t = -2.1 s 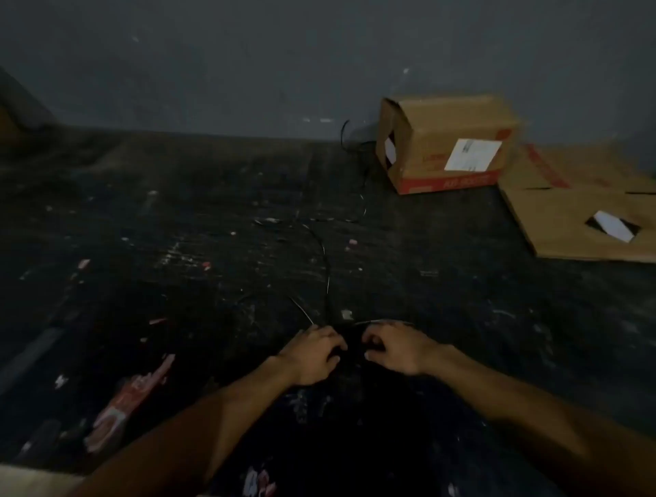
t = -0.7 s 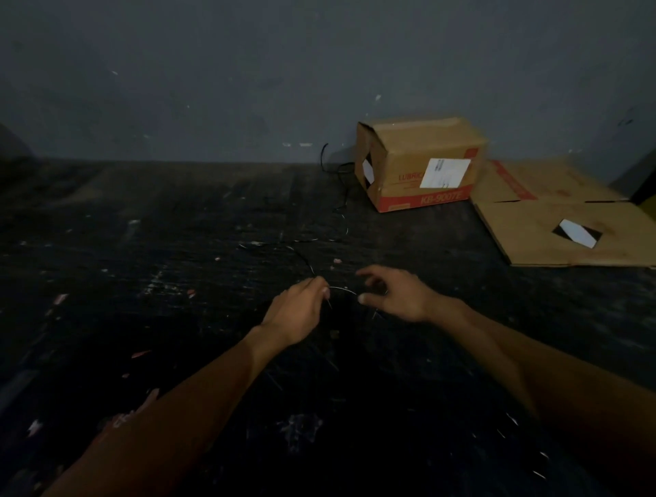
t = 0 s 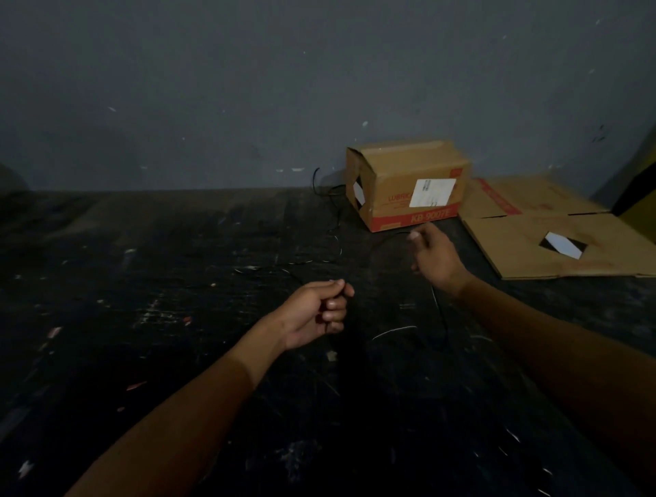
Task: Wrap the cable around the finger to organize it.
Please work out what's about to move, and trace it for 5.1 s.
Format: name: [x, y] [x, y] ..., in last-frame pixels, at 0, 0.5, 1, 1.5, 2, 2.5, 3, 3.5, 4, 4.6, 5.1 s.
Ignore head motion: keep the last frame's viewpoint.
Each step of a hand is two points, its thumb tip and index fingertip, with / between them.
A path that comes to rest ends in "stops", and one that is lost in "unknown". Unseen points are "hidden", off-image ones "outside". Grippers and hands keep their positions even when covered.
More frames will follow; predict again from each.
thin black cable: [361, 264] [386, 236] [314, 302] [346, 256] [353, 275] [353, 222] [335, 218] [328, 251] [348, 269] [346, 222] [319, 216]
left hand: [345, 283]/[351, 294] [356, 226]/[375, 218] [318, 170]/[327, 156] [339, 237]/[357, 229] [365, 248]/[393, 241] [359, 187]/[396, 174] [331, 173]/[359, 164] [335, 217]/[356, 212] [364, 245]/[389, 239] [359, 185]/[392, 173] [316, 181]/[335, 165]
right hand: [412, 233]/[408, 238] [405, 249]/[402, 257] [347, 288]/[351, 302] [366, 222]/[371, 228] [375, 200]/[379, 202] [377, 255]/[372, 269] [330, 285]/[336, 315] [355, 243]/[359, 258] [376, 197]/[380, 192] [365, 259]/[359, 277] [324, 280]/[316, 301]

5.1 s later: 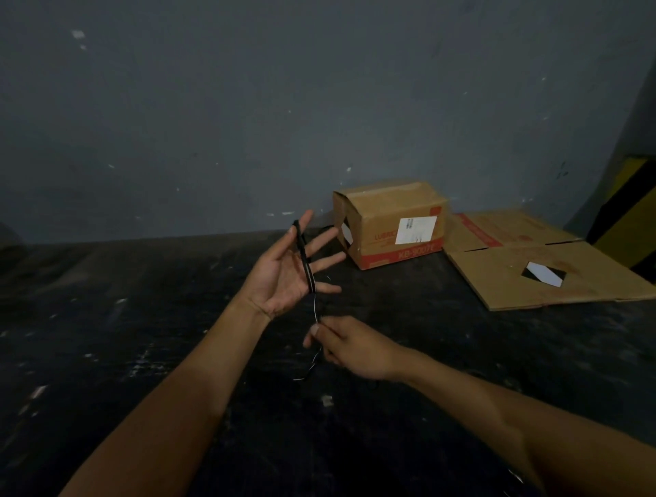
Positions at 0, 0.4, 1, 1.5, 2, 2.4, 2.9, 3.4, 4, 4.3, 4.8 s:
thin black cable: [306, 261] [292, 286] [318, 317] [317, 288] [311, 254] [297, 269] [314, 309] [322, 307] [311, 261] [304, 252] [291, 271]
left hand: [302, 231]/[319, 215] [289, 257]/[307, 245] [328, 292]/[349, 284] [325, 259]/[354, 243] [308, 227]/[332, 209] [294, 240]/[312, 227] [318, 285]/[339, 278] [330, 281]/[358, 269] [307, 230]/[338, 211] [294, 224]/[319, 207] [281, 243]/[298, 232]
right hand: [312, 324]/[306, 345] [325, 300]/[322, 308] [340, 239]/[342, 235] [358, 266]/[346, 270] [313, 314]/[304, 328] [312, 311]/[309, 325] [325, 260]/[335, 259] [342, 247]/[346, 251] [334, 303]/[323, 310] [307, 328]/[301, 337] [306, 319]/[315, 333]

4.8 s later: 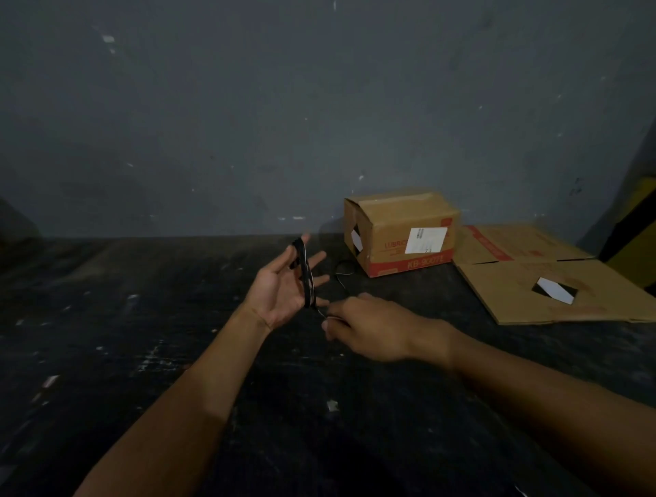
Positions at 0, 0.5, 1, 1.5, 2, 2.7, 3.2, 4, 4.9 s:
thin black cable: [306, 274] [334, 310] [342, 300] [342, 274] [331, 276] [343, 316] [342, 321] [349, 275] [337, 284]
left hand: [297, 247]/[314, 237] [338, 286]/[357, 280] [351, 275]/[374, 262] [347, 247]/[376, 231] [330, 245]/[352, 233] [346, 292]/[365, 290] [352, 295]/[370, 289] [359, 249]/[390, 233] [331, 249]/[358, 248]
right hand: [320, 321]/[328, 336] [346, 259]/[349, 254] [366, 251]/[359, 257] [345, 309]/[335, 320] [331, 331]/[322, 347] [358, 271]/[363, 273] [356, 258]/[362, 257] [361, 297]/[347, 304] [348, 290]/[355, 314]

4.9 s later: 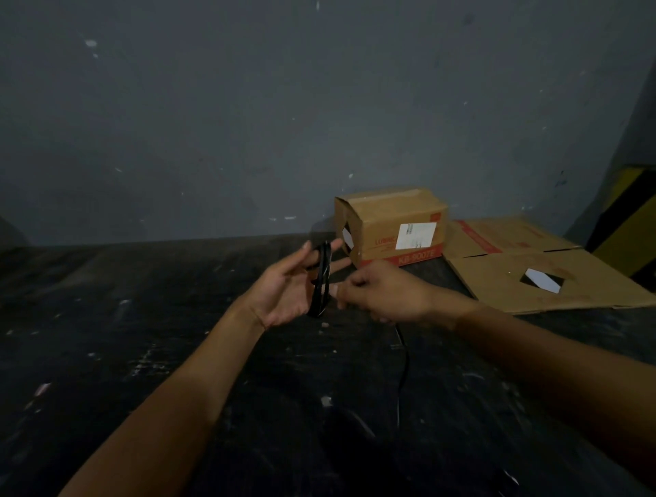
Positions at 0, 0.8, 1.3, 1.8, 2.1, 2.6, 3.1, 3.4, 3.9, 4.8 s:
thin black cable: [322, 280] [325, 301] [311, 240] [295, 253] [287, 272] [319, 297] [318, 305] [329, 305] [328, 267] [306, 279]
left hand: [315, 246]/[342, 244] [334, 286]/[357, 273] [310, 214]/[340, 197] [277, 216]/[315, 218] [278, 233]/[310, 237] [322, 265]/[349, 270] [328, 281]/[349, 275] [338, 286]/[363, 276] [335, 243]/[364, 226] [308, 256]/[326, 245]
right hand: [333, 284]/[341, 308] [334, 222]/[348, 238] [326, 298]/[325, 322] [305, 326]/[314, 355] [323, 279]/[331, 308] [331, 224]/[344, 249] [326, 230]/[344, 255] [342, 238]/[355, 252] [357, 277]/[347, 286] [325, 312]/[330, 330]

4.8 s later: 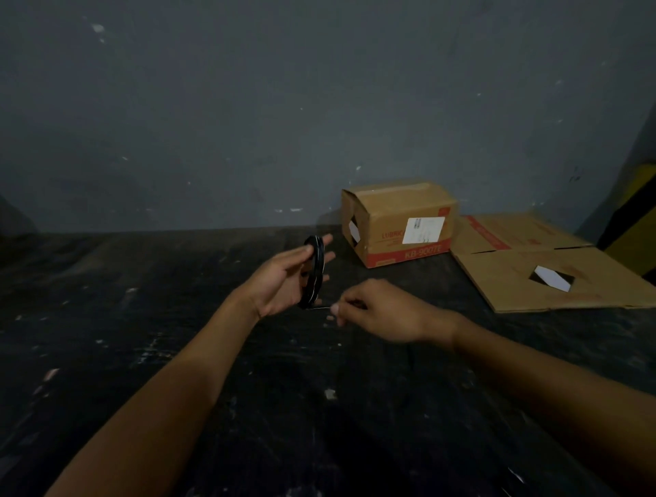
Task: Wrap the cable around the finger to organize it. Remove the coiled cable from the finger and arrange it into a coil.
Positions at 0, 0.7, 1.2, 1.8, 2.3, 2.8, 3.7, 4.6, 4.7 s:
thin black cable: [314, 272] [333, 318] [336, 290] [321, 267] [355, 280] [371, 291] [404, 372] [424, 442] [417, 436]
left hand: [316, 249]/[334, 238] [351, 304]/[353, 312] [329, 267]/[330, 276] [290, 235]/[289, 266] [316, 270]/[341, 275] [361, 271]/[364, 267] [395, 332]/[407, 359] [430, 398]/[431, 429] [422, 392]/[424, 423]
right hand: [332, 305]/[337, 324] [355, 271]/[363, 275] [367, 239]/[356, 239] [358, 256]/[344, 252] [376, 264]/[367, 247] [383, 268]/[372, 255] [419, 341]/[406, 334] [497, 470]/[503, 466] [488, 453]/[484, 444]

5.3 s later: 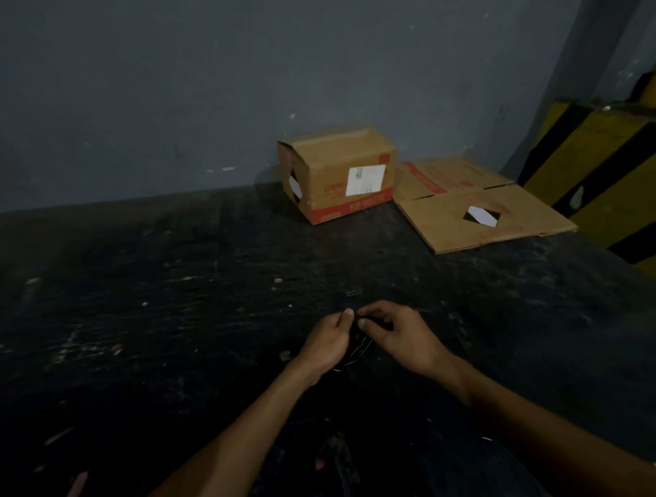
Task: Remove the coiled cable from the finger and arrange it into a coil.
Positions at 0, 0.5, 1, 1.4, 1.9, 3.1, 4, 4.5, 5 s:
thin black cable: [355, 342] [355, 342] [343, 325] [342, 308] [345, 306] [341, 316] [352, 329] [352, 332] [363, 298]
small black twist tie: [359, 317] [362, 321] [362, 310] [356, 306] [349, 322] [341, 304] [351, 304] [354, 304] [394, 281]
left hand: [349, 305]/[364, 320] [355, 306]/[364, 330] [330, 292]/[334, 309] [332, 277]/[335, 304] [330, 270]/[346, 297] [332, 302]/[335, 311] [341, 305]/[354, 307] [345, 305]/[356, 310] [346, 302]/[354, 297]
right hand: [360, 323]/[355, 312] [365, 323]/[360, 320] [366, 307]/[368, 305] [355, 311]/[356, 303] [346, 326]/[350, 330] [348, 311]/[344, 303] [360, 305]/[358, 303] [364, 302]/[357, 289] [400, 284]/[395, 276]

